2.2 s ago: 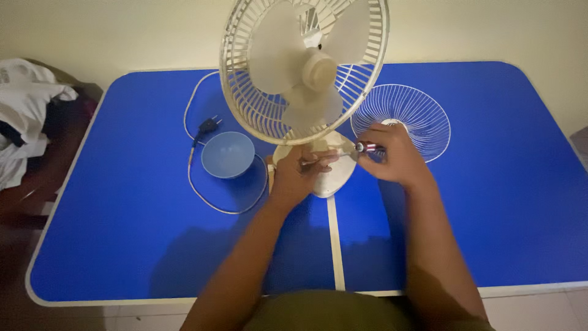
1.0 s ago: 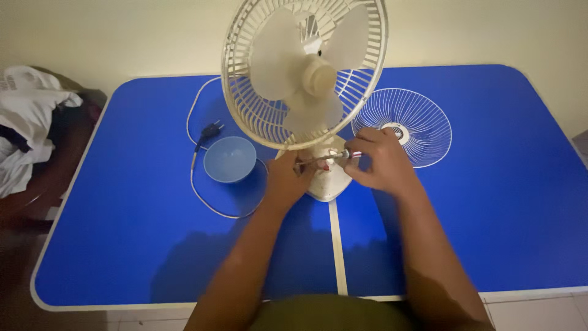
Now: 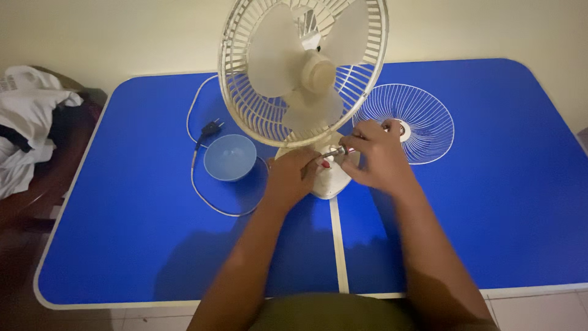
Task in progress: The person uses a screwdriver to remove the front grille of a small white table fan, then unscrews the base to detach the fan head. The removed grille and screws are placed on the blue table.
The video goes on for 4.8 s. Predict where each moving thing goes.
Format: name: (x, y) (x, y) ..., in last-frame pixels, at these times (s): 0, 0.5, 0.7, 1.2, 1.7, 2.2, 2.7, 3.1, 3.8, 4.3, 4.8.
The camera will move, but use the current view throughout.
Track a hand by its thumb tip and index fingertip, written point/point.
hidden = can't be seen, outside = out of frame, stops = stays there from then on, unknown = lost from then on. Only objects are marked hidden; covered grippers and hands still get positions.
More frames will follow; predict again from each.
white table fan: (307, 107) (307, 107) (307, 107) (307, 107) (307, 107) (307, 109) (301, 109) (298, 110) (297, 118) (303, 119) (296, 118)
screwdriver with stars-and-stripes handle: (343, 151) (343, 152) (340, 152) (351, 147) (364, 146) (366, 146) (388, 122) (388, 126) (372, 138) (368, 140) (371, 147)
left hand: (319, 162)/(323, 162) (322, 161)/(325, 162) (320, 160)/(324, 162) (310, 149)/(303, 137) (317, 145)/(305, 131) (317, 140)/(302, 129) (315, 142)/(302, 129) (322, 149)/(318, 135) (308, 153)/(323, 132) (311, 151)/(334, 141) (309, 145)/(324, 140)
right hand: (345, 164)/(344, 146) (341, 161)/(345, 149) (342, 160)/(343, 147) (354, 159)/(352, 145) (367, 158)/(371, 147) (368, 157)/(370, 145) (377, 123)/(383, 125) (369, 126)/(376, 139) (349, 139)/(346, 143) (344, 141)/(336, 140) (350, 150)/(350, 150)

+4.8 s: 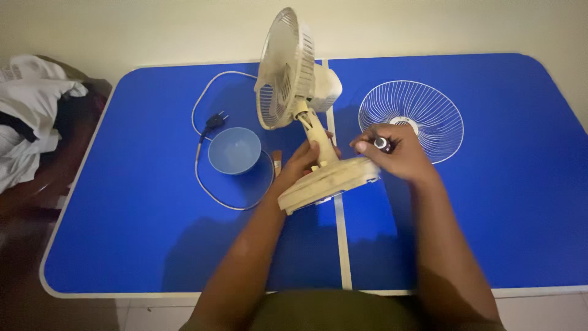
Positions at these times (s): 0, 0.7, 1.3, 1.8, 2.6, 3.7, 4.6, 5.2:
white table fan: (304, 112) (307, 117) (311, 110) (311, 99) (310, 92) (306, 94) (316, 77) (320, 77)
screwdriver with stars-and-stripes handle: (380, 143) (381, 152) (391, 149) (392, 131) (386, 127) (392, 98) (448, 110) (442, 111)
left hand: (316, 140)/(332, 135) (315, 141)/(330, 143) (289, 130)/(308, 140) (309, 156)/(297, 121) (313, 143)/(294, 120) (317, 142)/(297, 120) (330, 88)/(301, 73) (334, 89)/(303, 75)
right hand: (359, 146)/(358, 145) (362, 188)/(356, 153) (363, 162)/(364, 135) (366, 132)/(373, 121) (362, 123)/(376, 115) (386, 115)/(389, 99) (462, 118)/(503, 123) (460, 119)/(500, 124)

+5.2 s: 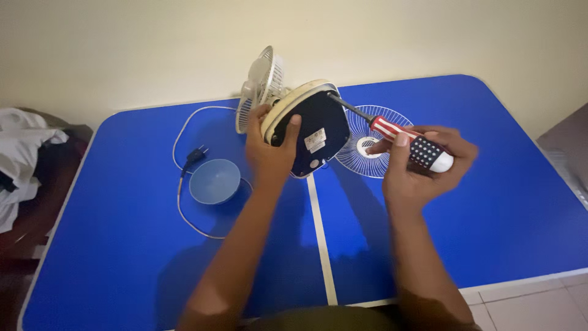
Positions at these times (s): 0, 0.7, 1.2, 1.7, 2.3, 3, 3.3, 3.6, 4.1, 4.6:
screwdriver with stars-and-stripes handle: (388, 129) (386, 123) (391, 126) (388, 127) (392, 131) (395, 131) (395, 131) (391, 134) (394, 134) (396, 137)
left hand: (298, 116)/(271, 106) (303, 121)/(278, 109) (306, 123)/(282, 108) (304, 124)/(280, 108) (306, 126)/(282, 111) (307, 126)/(283, 112) (307, 126)/(283, 111) (306, 123)/(282, 107) (307, 128)/(283, 112) (308, 130)/(285, 115)
right hand: (402, 134)/(434, 137) (402, 126)/(411, 124) (407, 124)/(407, 131) (397, 135)/(407, 127) (413, 133)/(416, 138) (417, 130)/(417, 140) (404, 139)/(414, 136) (422, 133)/(414, 140) (410, 136)/(417, 133) (405, 146)/(414, 143)

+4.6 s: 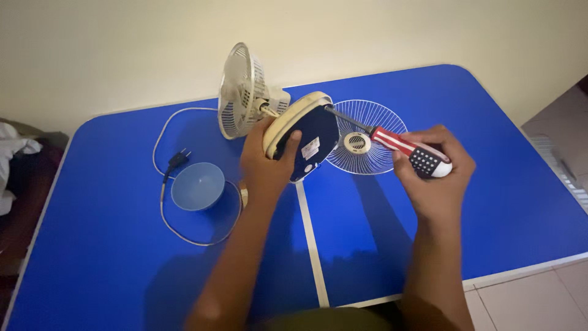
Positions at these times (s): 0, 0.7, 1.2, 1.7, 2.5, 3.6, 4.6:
right hand: (397, 148)/(406, 144) (399, 148)/(407, 139) (389, 147)/(402, 143) (389, 150)/(405, 139) (390, 147)/(401, 140) (384, 153)/(396, 145) (382, 151)/(397, 138)

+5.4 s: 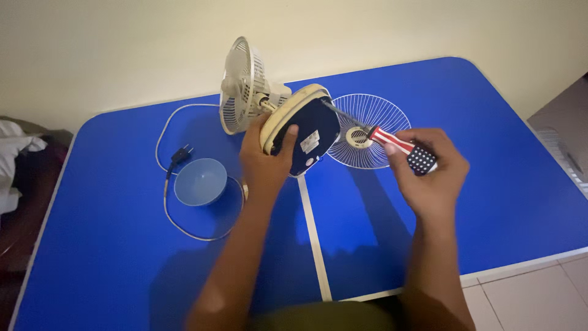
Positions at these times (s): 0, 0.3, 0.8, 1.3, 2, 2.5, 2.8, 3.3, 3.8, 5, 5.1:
white table fan: (270, 108) (269, 106) (270, 108) (268, 108) (268, 108) (269, 109) (270, 109) (269, 112) (270, 114) (271, 119) (271, 120)
screwdriver with stars-and-stripes handle: (382, 138) (381, 137) (380, 138) (377, 138) (376, 138) (369, 148) (366, 153) (362, 154) (357, 158) (350, 161) (350, 163)
left hand: (295, 128)/(271, 114) (295, 128)/(271, 115) (293, 127)/(269, 113) (292, 126)/(269, 113) (291, 127)/(268, 115) (293, 131)/(271, 118) (293, 131)/(271, 118) (294, 134)/(273, 121) (295, 140)/(273, 125) (299, 155)/(277, 139) (298, 156)/(276, 139)
right hand: (389, 141)/(400, 138) (399, 136)/(400, 142) (386, 147)/(403, 145) (390, 142)/(398, 142) (389, 146)/(391, 140) (374, 163)/(375, 150) (367, 163)/(369, 160) (364, 160)/(362, 159) (354, 165)/(349, 156) (343, 162)/(335, 130) (345, 168)/(336, 133)

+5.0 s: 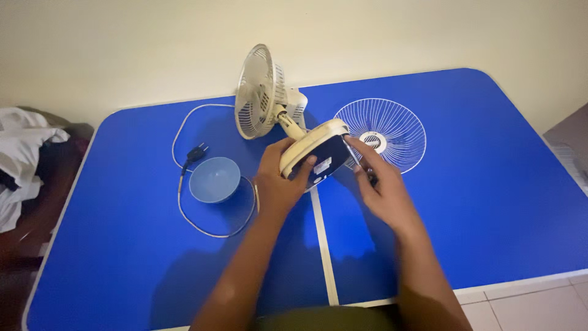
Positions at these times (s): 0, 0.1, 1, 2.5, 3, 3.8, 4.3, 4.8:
screwdriver with stars-and-stripes handle: (364, 168) (364, 170) (367, 183) (359, 190) (332, 207) (320, 213) (324, 211) (341, 207)
left hand: (313, 160)/(292, 142) (312, 161)/(292, 143) (311, 165)/(290, 148) (338, 200)/(331, 182) (264, 184)/(265, 180) (217, 178)/(219, 170) (223, 176)/(222, 171) (301, 196)/(285, 154)
right hand: (357, 169)/(350, 137) (359, 174)/(351, 139) (360, 191)/(356, 183) (336, 184)/(337, 183) (306, 199)/(300, 199) (299, 218)/(300, 219) (306, 212)/(303, 209) (335, 198)/(324, 196)

